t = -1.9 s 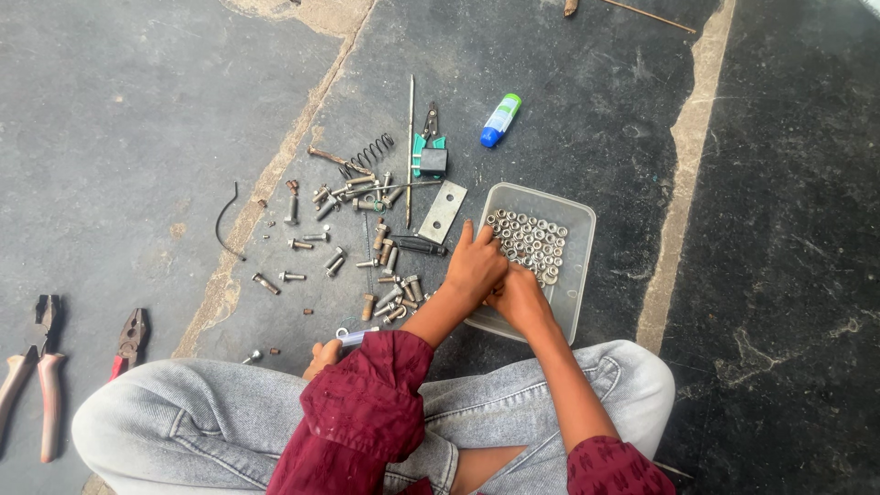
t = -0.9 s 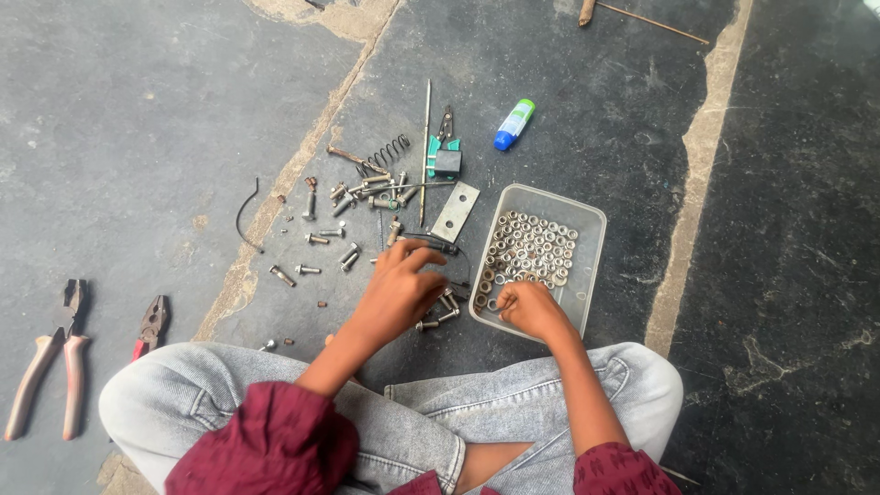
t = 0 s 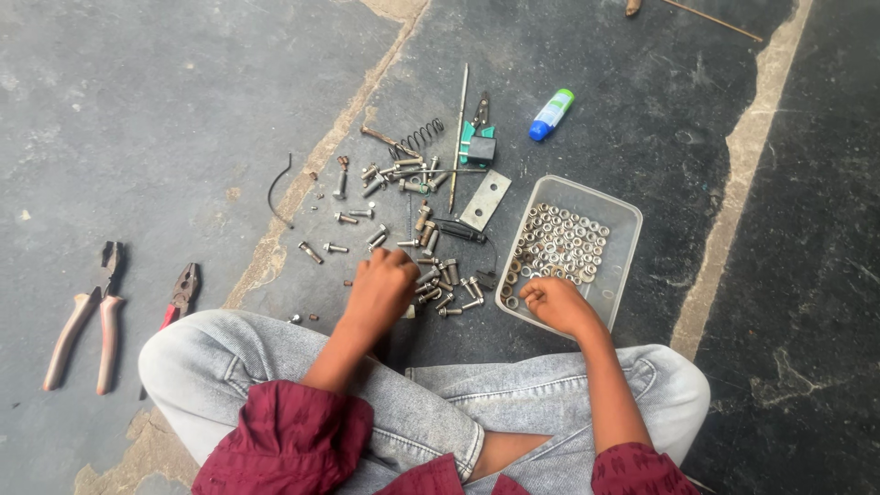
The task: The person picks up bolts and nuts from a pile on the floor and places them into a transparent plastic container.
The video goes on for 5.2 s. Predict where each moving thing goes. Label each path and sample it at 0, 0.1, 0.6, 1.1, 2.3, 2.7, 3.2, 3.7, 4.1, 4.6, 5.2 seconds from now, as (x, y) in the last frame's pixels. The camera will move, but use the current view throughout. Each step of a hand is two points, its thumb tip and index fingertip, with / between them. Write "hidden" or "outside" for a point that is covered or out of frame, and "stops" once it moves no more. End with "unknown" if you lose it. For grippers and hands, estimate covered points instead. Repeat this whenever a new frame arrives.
pink-handled pliers: (96, 305) (96, 305) (96, 305) (96, 305) (96, 305) (96, 305) (96, 305) (96, 305) (96, 305) (109, 305) (170, 255)
red-handled pliers: (179, 302) (179, 302) (179, 302) (179, 302) (179, 302) (179, 302) (179, 302) (179, 302) (179, 302) (172, 303) (212, 245)
clear plastic scrap: hidden hidden hidden hidden hidden hidden hidden hidden hidden (181, 334) (234, 268)
left hand: (411, 282)/(415, 273) (414, 295)/(420, 289) (441, 324)/(439, 319) (442, 331)/(441, 325) (443, 334)/(439, 326) (441, 328)/(438, 323) (440, 331)/(439, 315) (191, 316)/(156, 289) (199, 362)/(149, 337) (168, 339)/(93, 293) (231, 285)/(178, 243)

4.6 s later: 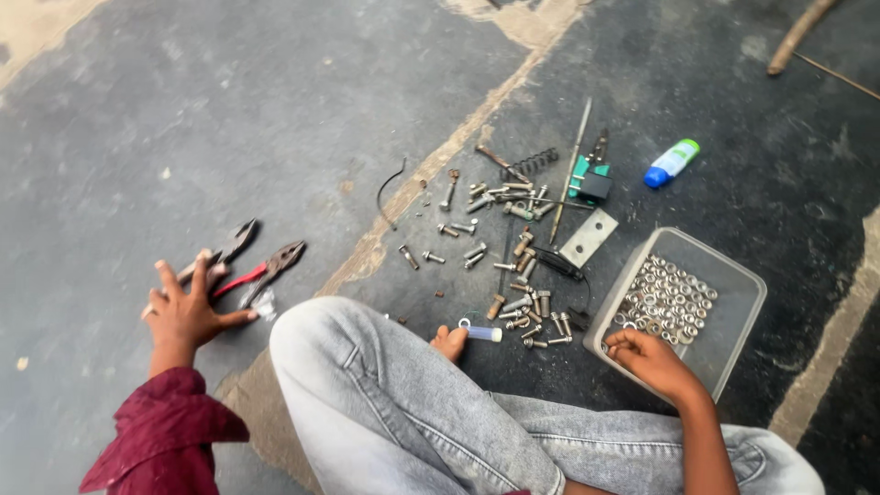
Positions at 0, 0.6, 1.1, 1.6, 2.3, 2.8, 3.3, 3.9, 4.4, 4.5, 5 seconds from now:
pink-handled pliers: (209, 264) (269, 227) (335, 190) (370, 199) (373, 194) (349, 196) stops
red-handled pliers: (261, 274) (307, 225) (353, 210) (376, 212) stops
clear plastic scrap: (265, 305) (323, 253) (368, 235) hidden hidden hidden hidden (384, 238) stops
left hand: (253, 308)/(198, 250) (317, 267)/(278, 218) (365, 253)/(332, 190) (367, 220)/(362, 211) (371, 232)/(413, 209) (406, 241)/(400, 236) (421, 262)/(416, 249) (459, 309)/(451, 296) (470, 318)/(470, 309) (473, 319)/(471, 309) (464, 306)/(467, 303)
right hand: (615, 352)/(606, 346) (616, 345)/(608, 342) (614, 342)/(606, 342) (615, 343)/(607, 341) (614, 344)/(605, 342) (619, 351)/(610, 346) (622, 352)/(611, 346) (628, 349)/(620, 340) (632, 349)/(625, 340) (632, 348)/(625, 339) (643, 346)/(634, 336)

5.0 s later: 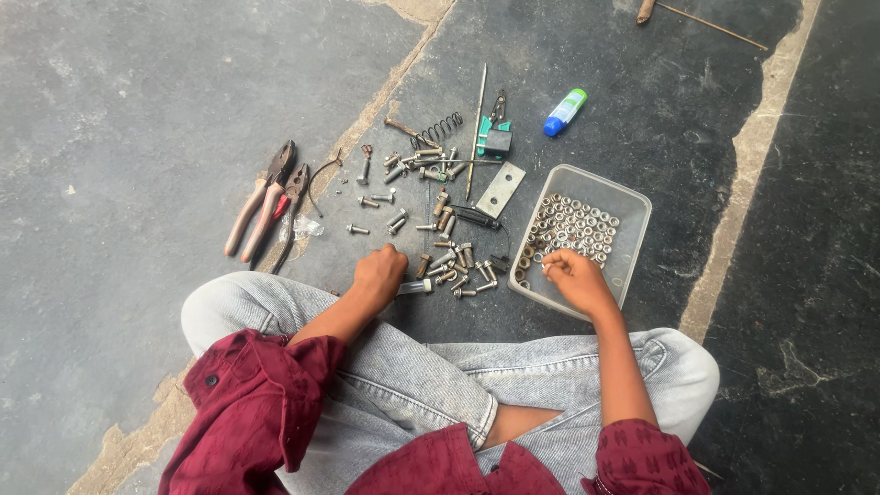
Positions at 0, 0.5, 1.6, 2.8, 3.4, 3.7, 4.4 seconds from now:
left hand: (391, 270)/(394, 268) (386, 269)/(390, 266) (413, 237)/(409, 239) (527, 270)/(520, 255) (472, 312)/(457, 303) (465, 307)/(454, 299) (439, 270)/(440, 262)
right hand: (549, 269)/(543, 263) (578, 251)/(572, 243) (659, 225)/(652, 221) (639, 228)/(649, 226) (623, 236)/(634, 231) (599, 232)/(604, 230) (476, 296)/(473, 268)

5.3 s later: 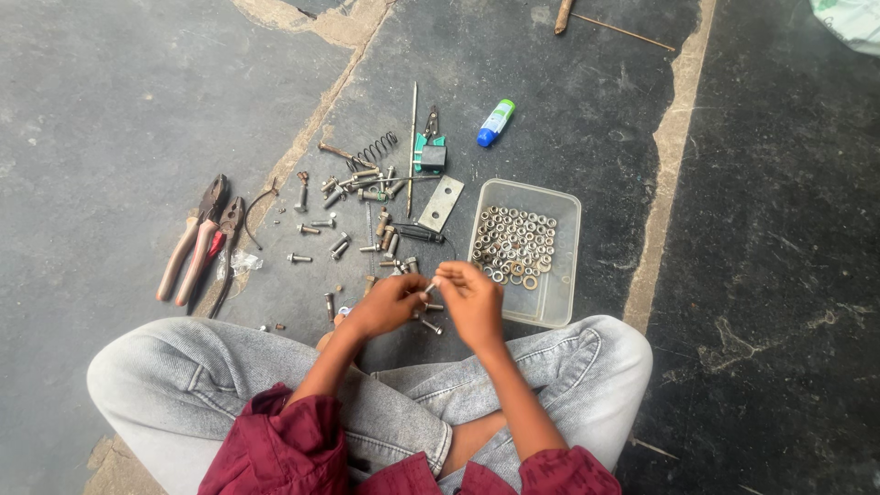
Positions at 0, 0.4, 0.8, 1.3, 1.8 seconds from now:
slim silver bolt: (430, 287) (437, 279) (473, 269) (507, 276) (491, 288)
left hand: (420, 295)/(428, 289) (427, 278)/(433, 280) (461, 269)/(469, 266) (492, 260)/(491, 257) (467, 238)/(474, 230)
right hand: (438, 278)/(441, 264) (449, 287)/(447, 275) (487, 275)/(483, 263) (518, 271)/(511, 262) (498, 279)/(486, 277)

